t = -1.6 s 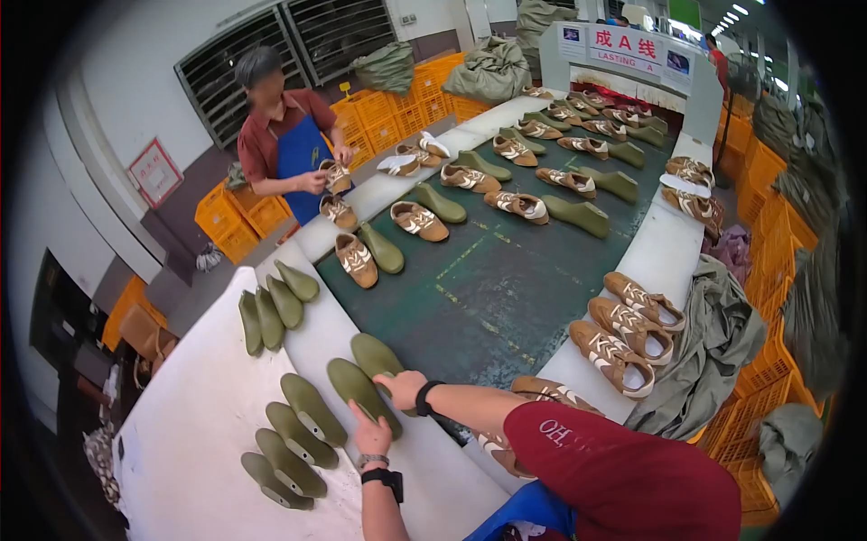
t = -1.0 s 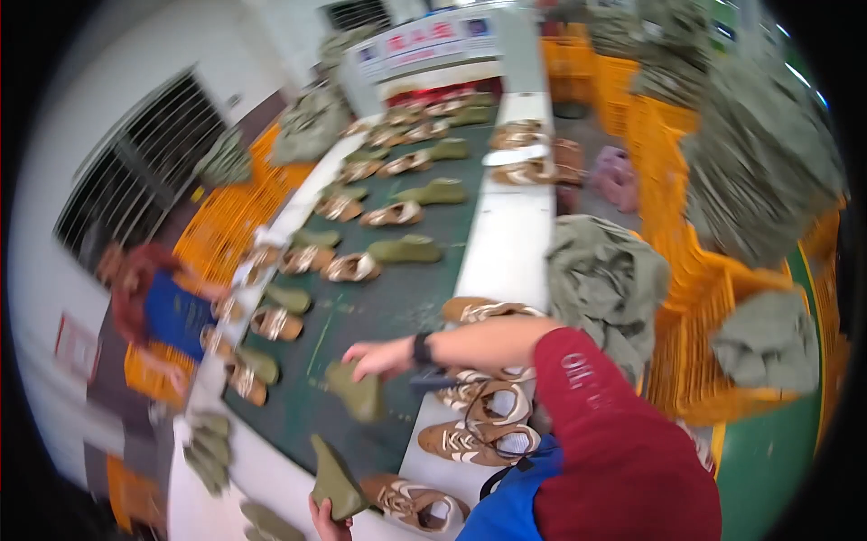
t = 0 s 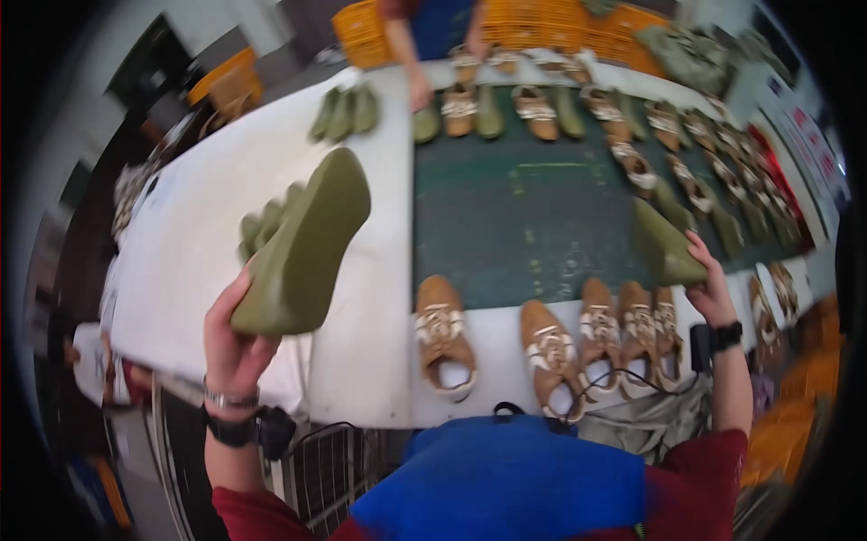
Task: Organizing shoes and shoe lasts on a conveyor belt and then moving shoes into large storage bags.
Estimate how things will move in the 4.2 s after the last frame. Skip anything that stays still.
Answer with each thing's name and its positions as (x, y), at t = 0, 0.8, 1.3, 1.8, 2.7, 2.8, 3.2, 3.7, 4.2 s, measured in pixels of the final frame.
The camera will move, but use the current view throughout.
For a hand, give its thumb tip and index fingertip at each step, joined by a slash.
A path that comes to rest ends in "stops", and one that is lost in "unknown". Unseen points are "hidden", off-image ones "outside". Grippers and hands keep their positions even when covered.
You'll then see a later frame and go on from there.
green shoe last: (305, 246) (521, 204) (534, 217) stops
green shoe last: (665, 246) (631, 211) (637, 215) stops
brown and white sneaker: (444, 338) (444, 338) (444, 338) (447, 338) (461, 208) (461, 200) (494, 186) (511, 184) (511, 184)
brown and white sneaker: (551, 360) (551, 360) (551, 360) (561, 342) (608, 224) (606, 216) (590, 194) (605, 189) (605, 189)
left hand: (240, 281)/(273, 265) (519, 246)/(504, 210) (462, 291)/(462, 259) (449, 402)/(447, 386) (454, 268)/(455, 254) (457, 254)/(457, 242) (496, 228)/(496, 201) (350, 243)/(339, 222) (373, 425)/(359, 399)
right hand: (694, 248)/(686, 232) (637, 251)/(630, 229) (606, 358)/(603, 351) (562, 405)/(570, 386) (626, 243)/(629, 224) (622, 236)/(624, 217) (601, 228)/(599, 206) (513, 246)/(502, 228) (385, 297)/(366, 278)

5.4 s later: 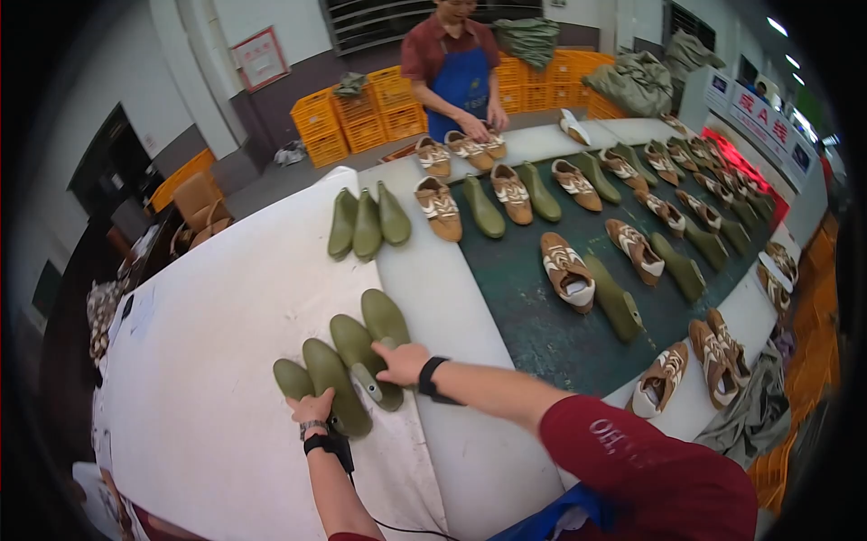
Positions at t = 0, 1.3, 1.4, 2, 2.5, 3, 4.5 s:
green shoe last: (386, 322) (700, 380) stops
green shoe last: (335, 385) (410, 454) (409, 455) (417, 459) stops
green shoe last: (295, 384) (356, 447) (356, 448) (360, 461) stops
brown and white sneaker: (660, 380) (656, 372) (654, 375) (575, 419) (579, 421) (603, 423) (596, 416)
left hand: (331, 388)/(315, 398) (404, 463)/(380, 469) (405, 463)/(377, 467) (603, 445)/(606, 423) (608, 435)/(601, 418) (622, 439)/(598, 413) (621, 445)/(631, 430)
right hand: (389, 369)/(383, 342) (648, 426)/(656, 407) (650, 429)/(657, 412) (637, 499)/(635, 485) (645, 453)/(651, 423) (647, 437)/(646, 423) (655, 480)/(660, 455)

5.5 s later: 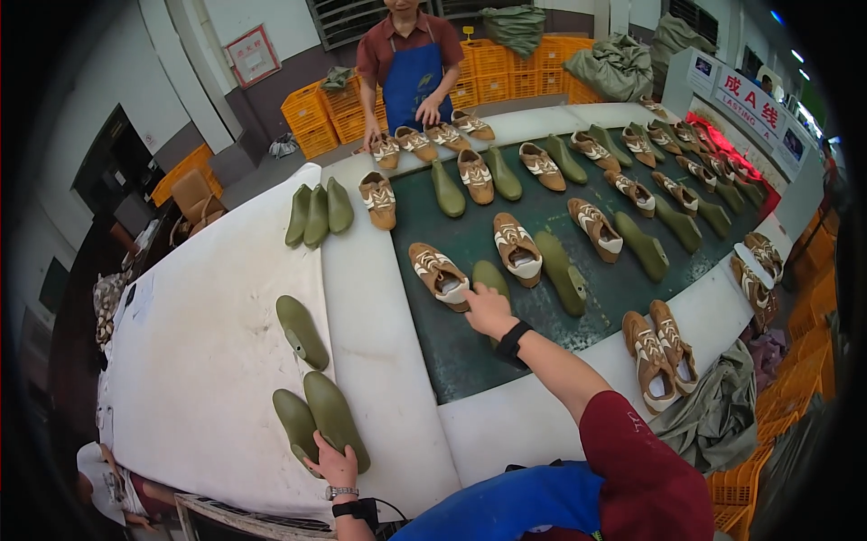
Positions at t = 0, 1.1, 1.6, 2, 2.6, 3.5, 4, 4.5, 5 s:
brown and white sneaker: hidden (369, 328) (391, 413) (432, 460) (495, 385) (473, 410) (484, 418) (499, 405) (498, 400)
left hand: (348, 450)/(315, 431) (330, 436)/(316, 436) (327, 438)/(314, 439) (322, 432)/(310, 434) (425, 437)/(391, 392) (477, 432)/(466, 403) (463, 431)/(457, 410) (471, 432)/(456, 384) (475, 412)/(482, 392)
right hand: (470, 317)/(466, 294) (419, 331)/(398, 300) (414, 436)/(387, 416) (451, 468)/(425, 466) (500, 396)/(488, 395) (499, 427)/(496, 401) (503, 425)/(502, 402) (519, 418)/(517, 390) (512, 427)/(526, 372)

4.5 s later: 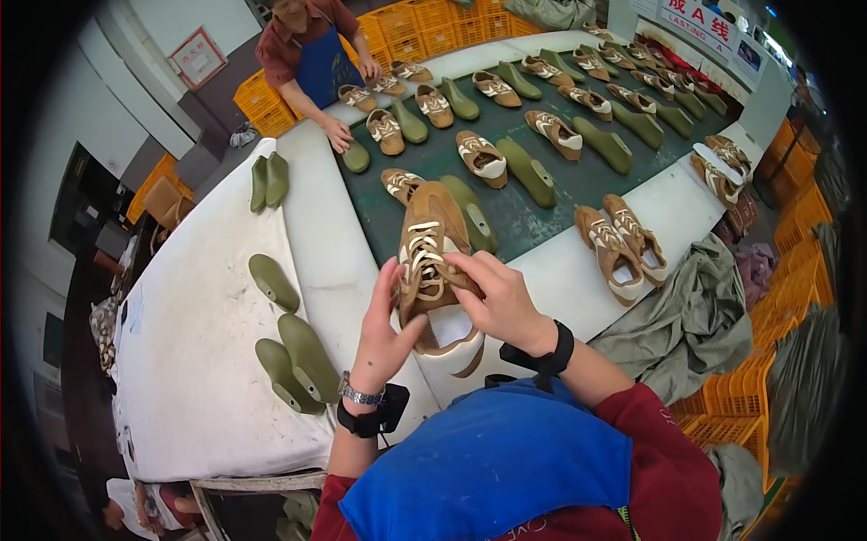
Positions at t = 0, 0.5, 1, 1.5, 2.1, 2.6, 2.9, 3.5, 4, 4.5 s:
green shoe last: (274, 283) (274, 283) (274, 283) (274, 283) (274, 283) (274, 283) (278, 268) (292, 264) (424, 225) (436, 235)
brown and white sneaker: (608, 253) (608, 253) (608, 253) (628, 257) (490, 328) (488, 340) stops
brown and white sneaker: (439, 277) (442, 278) (464, 287) (427, 340) (402, 372) (406, 369) (415, 377) (409, 383) (394, 374) (384, 379)
left hand: (421, 314)/(394, 263) (423, 295)/(423, 270) (462, 363)/(454, 342) (458, 391)/(450, 381) (438, 421)/(432, 410) (439, 425)/(435, 410) (419, 402)/(419, 388) (418, 415)/(419, 402) (426, 424)/(420, 406) (421, 422)/(406, 404)
right hand: (463, 290)/(452, 257) (465, 307)/(467, 249) (504, 309)/(506, 270) (632, 298)/(630, 291) (532, 362)/(531, 356) (329, 249)/(320, 240) (289, 296)/(296, 276) (326, 277)/(304, 258) (444, 255)/(436, 222) (469, 308)/(459, 294)

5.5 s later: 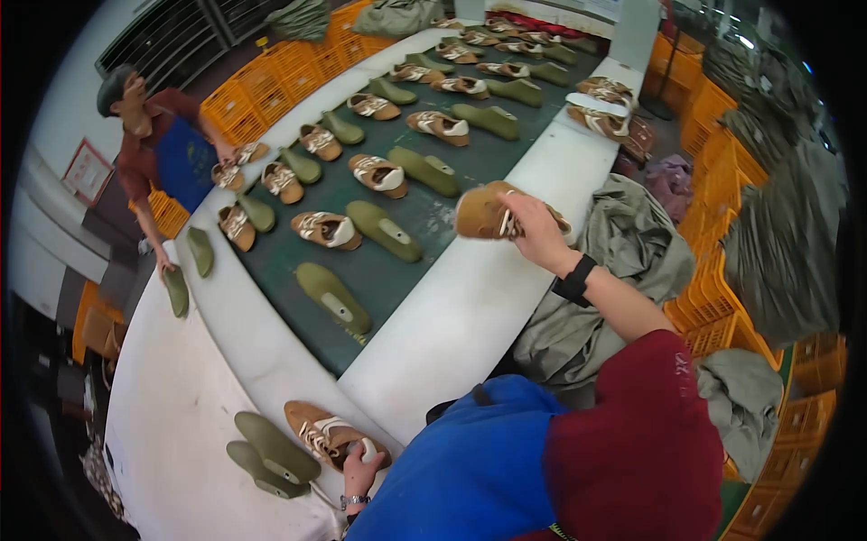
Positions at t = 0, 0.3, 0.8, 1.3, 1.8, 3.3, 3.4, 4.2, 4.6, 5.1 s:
green shoe last: (276, 446) (276, 446) (276, 446) (276, 446) (276, 446) (276, 446) (276, 446) (263, 443) (257, 441) (268, 369)
brown and white sneaker: (499, 214) (496, 232) (436, 291) (395, 335) (293, 329) (294, 271) stops
brown and white sneaker: (537, 213) (537, 213) (537, 213) (537, 213) (537, 213) (489, 225) (483, 229) (402, 329) (404, 338) (404, 338)
brown and white sneaker: (335, 437) (337, 436) (334, 438) (337, 434) (337, 436) (335, 423) (335, 423) (281, 467) outside (239, 523)
left hand: (383, 454)/(367, 445) (384, 454)/(369, 446) (384, 456)/(368, 447) (390, 453)/(376, 445) (390, 453)/(378, 447) (384, 442)/(370, 433) (384, 441)/(370, 433) (352, 485)/(333, 480) outside (290, 524)/(277, 520)
right hand: (515, 234)/(506, 190) (518, 212)/(509, 210) (443, 288)/(439, 257) (413, 390)/(405, 375) (332, 356)/(323, 337) (547, 236)/(525, 231) (550, 235)/(524, 229) (434, 362)/(428, 351) (293, 473)/(273, 460) (297, 383)/(288, 376)

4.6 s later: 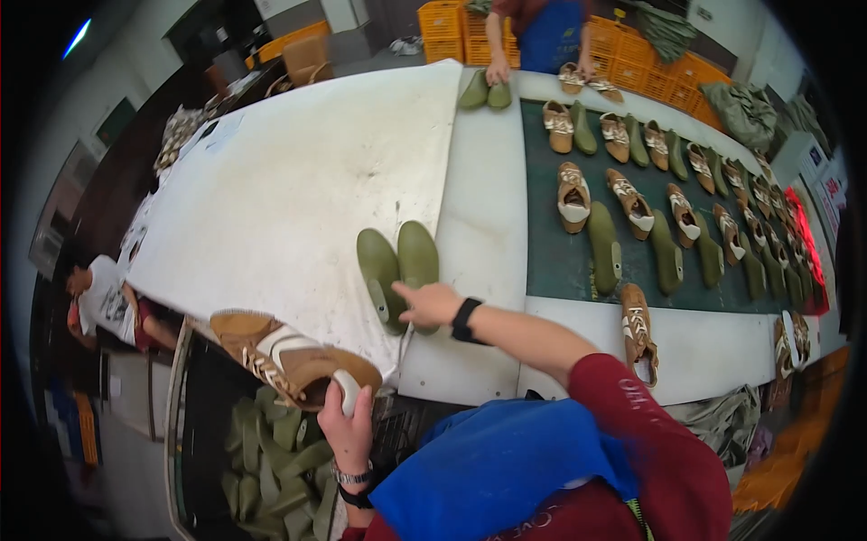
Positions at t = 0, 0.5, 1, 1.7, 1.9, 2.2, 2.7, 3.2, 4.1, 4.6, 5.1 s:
green shoe last: (419, 268) (494, 234) (529, 237) (534, 235) stops
brown and white sneaker: (638, 333) (638, 333) (638, 333) (638, 333) (638, 333) (647, 340) (602, 324) (578, 314) (550, 281) (560, 280) (542, 314)
brown and white sneaker: (295, 361) (327, 310) (364, 290) (425, 293) (448, 305) (502, 313) (471, 247) (385, 243) (428, 282) (396, 255) (409, 265)
left hand: (365, 392)/(345, 380) (387, 361)/(373, 345) (411, 352)/(401, 333) (445, 367)/(436, 349) (461, 367)/(450, 343) (492, 315)/(490, 290) (511, 285)/(506, 255) (432, 261)/(434, 260) (508, 327)/(493, 294) (460, 303)/(454, 294) (450, 341)/(452, 340)
right hand: (408, 319)/(400, 292) (494, 266)/(491, 253) (522, 272)/(520, 265) (531, 285)/(529, 263) (599, 342)/(600, 336) (628, 383)/(632, 382) (646, 354)/(622, 345) (609, 351)/(599, 349) (557, 306)/(559, 273) (567, 297)/(567, 278) (561, 330)/(554, 316)

